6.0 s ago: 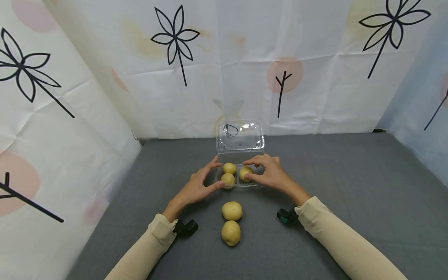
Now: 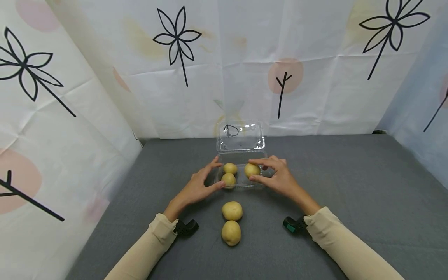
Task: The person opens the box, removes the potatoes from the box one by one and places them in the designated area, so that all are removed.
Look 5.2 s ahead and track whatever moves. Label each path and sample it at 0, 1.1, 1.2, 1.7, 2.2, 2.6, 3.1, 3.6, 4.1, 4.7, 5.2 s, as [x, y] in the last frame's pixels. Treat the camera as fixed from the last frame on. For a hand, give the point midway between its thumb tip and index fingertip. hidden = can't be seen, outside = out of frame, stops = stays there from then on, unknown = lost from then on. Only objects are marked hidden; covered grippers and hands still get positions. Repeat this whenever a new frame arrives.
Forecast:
yellow potato: [252, 171] [253, 175] [252, 175] [253, 179] [254, 183] [253, 187] [252, 193] [250, 202] [250, 215] [250, 227] [249, 229]
right hand: [249, 172] [250, 176] [250, 177] [251, 181] [252, 186] [251, 189] [250, 195] [248, 203] [246, 216] [246, 229] [246, 233]

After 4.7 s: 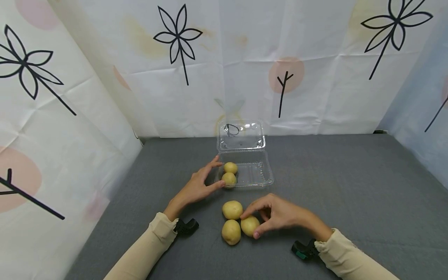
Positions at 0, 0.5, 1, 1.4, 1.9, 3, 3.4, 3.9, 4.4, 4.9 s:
right hand: [247, 229] [246, 232] [247, 230] [247, 229] [248, 221] [242, 187] [237, 175] [233, 173] [228, 176] [227, 178]

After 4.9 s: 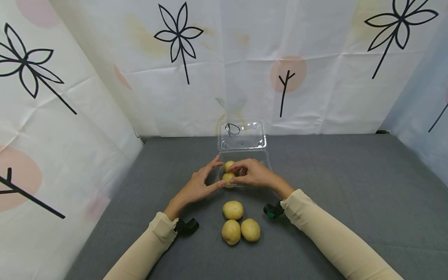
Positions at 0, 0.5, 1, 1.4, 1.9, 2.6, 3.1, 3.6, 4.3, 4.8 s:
yellow potato: [229, 180] [229, 179] [229, 179] [230, 179] [230, 178] [235, 174] [240, 173] [243, 177] [251, 195] [252, 206]
right hand: [228, 178] [226, 178] [227, 178] [227, 178] [227, 177] [233, 173] [239, 173] [243, 177] [251, 195] [251, 206]

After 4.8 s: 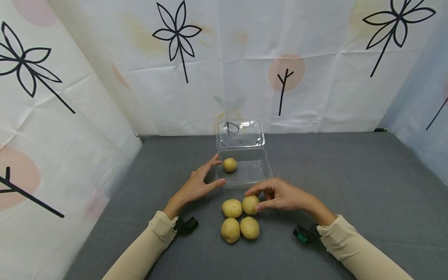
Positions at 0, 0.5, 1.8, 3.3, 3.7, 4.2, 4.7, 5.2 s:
right hand: [250, 204] [250, 207] [252, 205] [243, 167] [239, 164] [235, 163] [231, 161] [229, 162]

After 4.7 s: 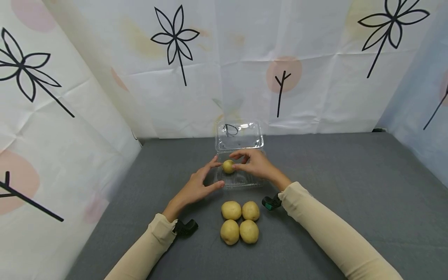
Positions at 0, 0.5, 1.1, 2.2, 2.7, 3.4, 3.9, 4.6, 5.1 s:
small yellow potato: [229, 167] [229, 166] [229, 171] [229, 172] [229, 172] [230, 169] [231, 168] [241, 171] [250, 177]
right hand: [230, 163] [228, 164] [226, 171] [225, 171] [224, 171] [226, 169] [229, 168] [240, 171] [248, 176]

